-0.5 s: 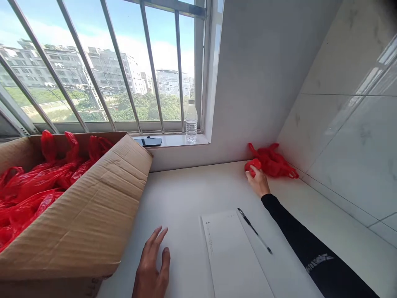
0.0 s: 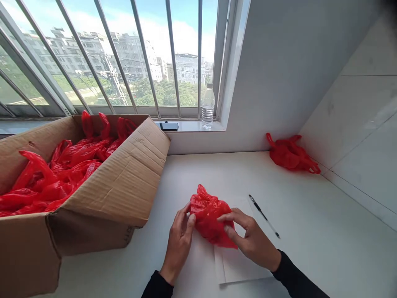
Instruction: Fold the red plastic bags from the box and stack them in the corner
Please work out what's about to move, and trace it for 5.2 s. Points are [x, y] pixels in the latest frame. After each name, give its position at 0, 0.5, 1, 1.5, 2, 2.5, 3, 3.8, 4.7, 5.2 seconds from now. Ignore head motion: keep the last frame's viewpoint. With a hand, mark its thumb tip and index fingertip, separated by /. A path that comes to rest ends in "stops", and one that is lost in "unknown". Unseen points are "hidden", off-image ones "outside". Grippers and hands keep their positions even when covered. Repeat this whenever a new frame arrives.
knotted red plastic bag: [212, 218] [211, 223] [210, 214] [198, 229] [204, 229] [202, 225] [190, 293] outside outside outside
left hand: [194, 215]/[193, 202] [193, 209]/[191, 199] [184, 206]/[184, 202] [196, 211]/[199, 215] [193, 209]/[192, 202] [186, 218]/[186, 204] [166, 291]/[160, 262] outside outside outside
right hand: [228, 226]/[221, 222] [218, 208]/[211, 204] [223, 201]/[216, 199] [217, 205]/[215, 197] [215, 209]/[216, 213] [222, 229]/[216, 219] [222, 272]/[213, 250] outside outside outside

